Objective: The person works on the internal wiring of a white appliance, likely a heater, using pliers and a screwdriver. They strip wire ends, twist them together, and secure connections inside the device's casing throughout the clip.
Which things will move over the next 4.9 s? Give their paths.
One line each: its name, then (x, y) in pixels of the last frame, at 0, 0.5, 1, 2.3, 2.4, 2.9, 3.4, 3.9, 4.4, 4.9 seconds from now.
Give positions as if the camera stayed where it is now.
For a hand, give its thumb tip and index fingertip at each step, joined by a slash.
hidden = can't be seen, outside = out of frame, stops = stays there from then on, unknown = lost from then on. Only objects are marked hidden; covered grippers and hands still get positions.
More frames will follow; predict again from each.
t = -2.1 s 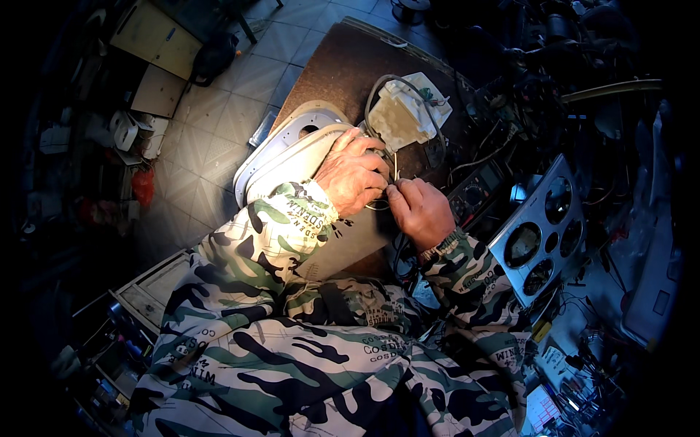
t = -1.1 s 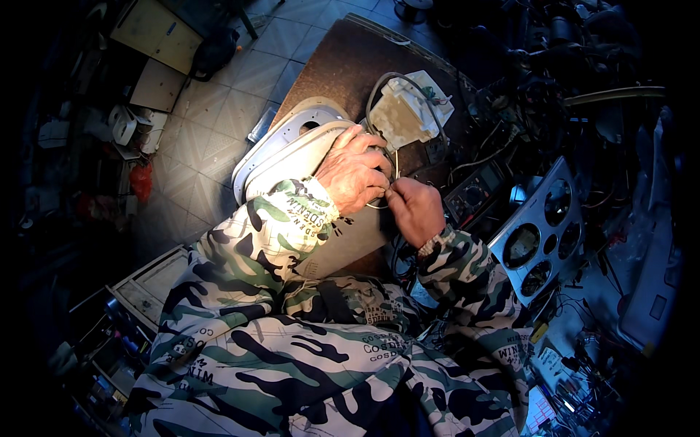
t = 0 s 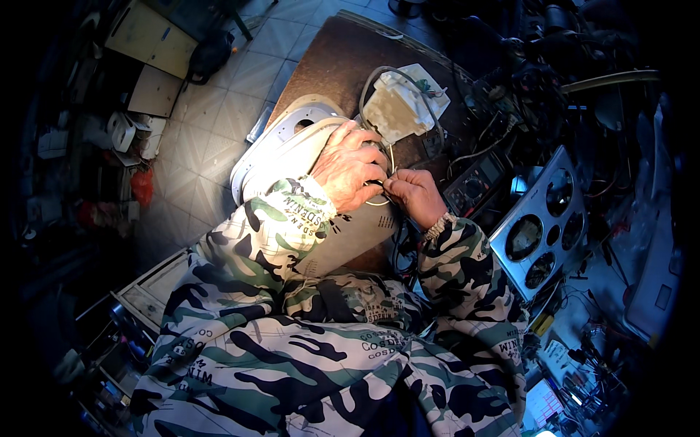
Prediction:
metal wire stripper: hidden hidden hidden hidden hidden hidden hidden (472, 291) (420, 239) (409, 230)
white vented appliance casing: (319, 197) (317, 195) (315, 189) (310, 182) stops
gray power cord: (417, 87) (416, 89) (427, 97) (427, 104) (428, 107) (425, 106) (428, 99) (424, 95) stops
white appliance wires: (386, 179) (387, 180) (387, 182) (374, 171) stops
left hand: (374, 188)/(378, 180) (373, 186)/(377, 178) (371, 182)/(378, 171) (387, 207)/(393, 200) (387, 207)/(393, 200) (381, 200)/(384, 190) (384, 198)/(392, 187) (389, 199)/(394, 192) (391, 199)/(395, 194) (386, 202)/(394, 196)
right hand: (384, 182)/(386, 195) (421, 199)/(418, 203) (392, 200)/(395, 192) (442, 253)/(439, 252) (426, 271)/(427, 270) (423, 262)/(430, 260) (406, 272)/(446, 252) (466, 308)/(486, 294) (415, 269)/(437, 237) (404, 261)/(439, 229)

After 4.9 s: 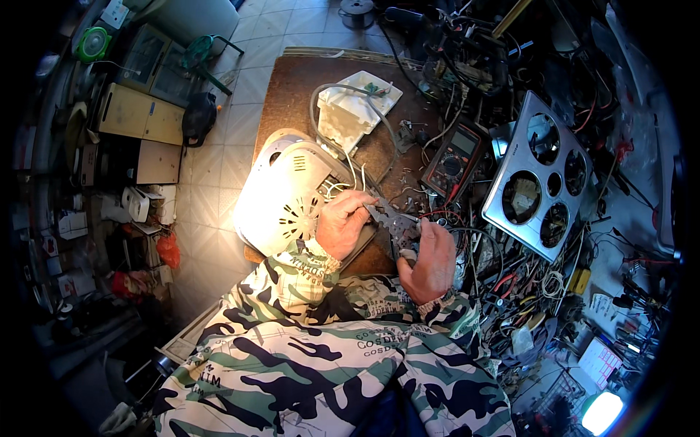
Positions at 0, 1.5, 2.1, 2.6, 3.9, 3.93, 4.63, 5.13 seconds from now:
metal wire stripper: (399, 227) (399, 230) (399, 233) (402, 227) (400, 240) stops
left hand: (367, 208)/(372, 200) (370, 212)/(373, 206) (370, 212)/(372, 207) (367, 216)/(364, 194) (388, 219)/(377, 215) (388, 221)/(378, 216) (394, 228)/(374, 220) (393, 224)/(376, 222)
right hand: (404, 258)/(427, 219) (409, 259)/(422, 226) (409, 258)/(418, 227) (409, 251)/(420, 222) (398, 259)/(400, 237) (396, 261)/(397, 239) (393, 265)/(390, 244) (393, 263)/(391, 242)

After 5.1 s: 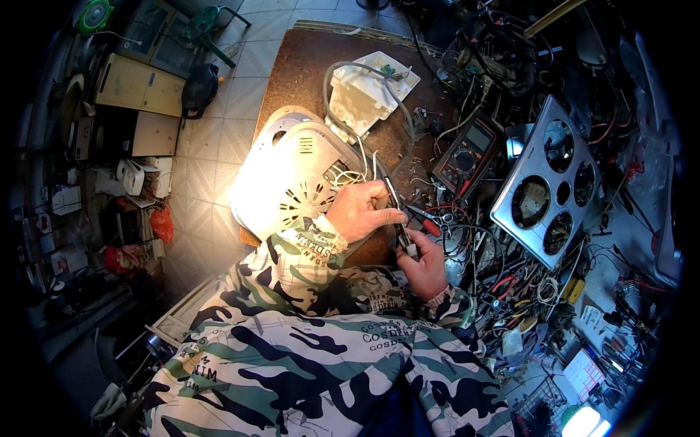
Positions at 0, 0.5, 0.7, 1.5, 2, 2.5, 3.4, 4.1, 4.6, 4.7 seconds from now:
metal wire stripper: (404, 234) (409, 228) (409, 227) (410, 230) (403, 234) (404, 234) (421, 226) (435, 229) (447, 231) (447, 231)
left hand: (402, 215)/(384, 211) (382, 203)/(375, 212) (379, 204)/(375, 210) (399, 217)/(380, 216) (403, 211)/(388, 204) (403, 209)/(383, 205) (396, 209)/(378, 206) (369, 217)/(372, 206) (363, 192)/(362, 184) (355, 179)/(356, 169)
right hand: (397, 255)/(396, 233) (415, 254)/(423, 219) (416, 256)/(426, 220) (412, 253)/(418, 226) (395, 260)/(398, 237) (397, 260)/(397, 241) (409, 255)/(410, 231) (407, 231)/(416, 211) (370, 199)/(371, 191) (369, 197)/(371, 191)

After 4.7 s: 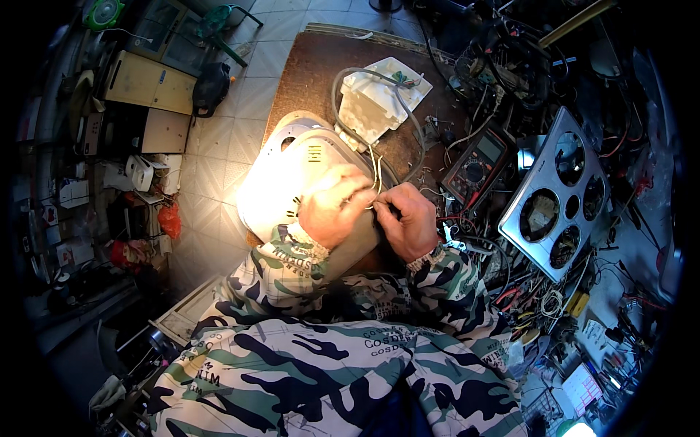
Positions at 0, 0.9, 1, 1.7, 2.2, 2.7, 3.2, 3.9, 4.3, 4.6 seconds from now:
gray power cord: (397, 87) (392, 86) (394, 86) (392, 86) (393, 86) (393, 87) (390, 86) (392, 86) (383, 85) (378, 85)
right hand: (378, 206)/(380, 200) (370, 198)/(373, 194) (370, 197)/(373, 193) (367, 196)/(376, 197) (371, 197)/(375, 198) (371, 199)/(375, 198) (377, 194)/(376, 179) (373, 189)/(386, 192) (388, 199)/(382, 183) (386, 204)/(376, 191)

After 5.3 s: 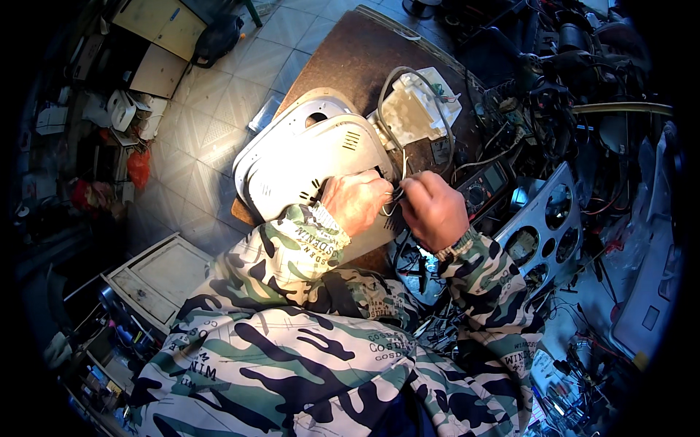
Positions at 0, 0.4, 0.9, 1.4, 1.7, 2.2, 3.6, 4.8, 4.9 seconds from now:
metal wire stripper: hidden hidden hidden hidden hidden hidden (405, 218) (437, 213) (453, 223)
gray power cord: (433, 94) (435, 94) (432, 93) (434, 93) (435, 94) (452, 105) stops
white appliance wires: (396, 192) (395, 191) (394, 190) (394, 192) (393, 190) (388, 193) (383, 182) (386, 190) (386, 190)
right hand: (404, 206)/(402, 182) (400, 208)/(399, 196) (405, 207)/(400, 189) (394, 195)/(395, 210) (401, 209)/(398, 193) (426, 184)/(424, 185) (392, 239)/(429, 212) (422, 221)/(438, 208) (435, 233)/(455, 218)

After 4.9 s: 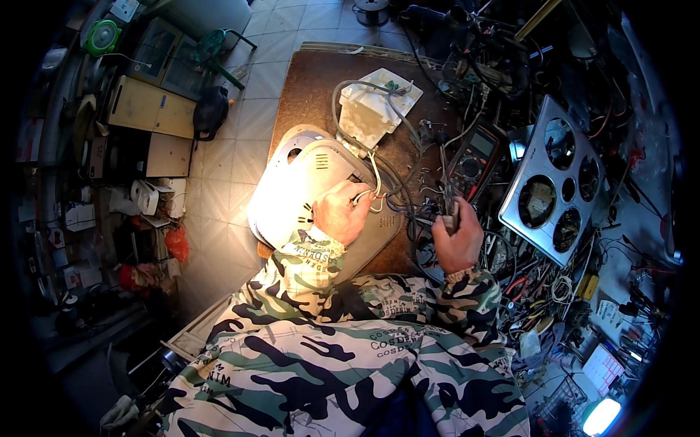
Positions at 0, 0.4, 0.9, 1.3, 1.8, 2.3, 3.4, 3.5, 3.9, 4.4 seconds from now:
metal wire stripper: (450, 203) (450, 239) hidden hidden hidden hidden hidden hidden hidden (467, 232)
white vented appliance casing: (326, 209) (326, 209) (326, 209) (326, 209) (326, 209) (326, 209) (326, 209) (326, 209) (342, 208) (351, 216)
gray power cord: (389, 95) (389, 95) (389, 95) (389, 95) (389, 95) (389, 95) (389, 95) (389, 95) (389, 95) (417, 104)
white appliance wires: (374, 194) (373, 195) (369, 193) (364, 191) (370, 191) (375, 190) (375, 189) (376, 190) (390, 185) (390, 193)
left hand: (368, 195)/(367, 189) (366, 196)/(365, 188) (357, 193)/(358, 190) (355, 197)/(356, 194) (365, 197)/(363, 189) (373, 194)/(365, 190) (373, 191)/(370, 188) (374, 192)/(373, 190) (391, 190)/(390, 189) (346, 185)/(349, 176)
right hand: (438, 219)/(453, 198) (446, 249)/(468, 229) (380, 188)/(374, 181) (369, 185)/(368, 184) (373, 183)/(372, 181) (375, 183)/(375, 181) (378, 186)/(379, 181) (378, 186)/(381, 183) (393, 182)/(399, 183) (411, 215)/(416, 211)

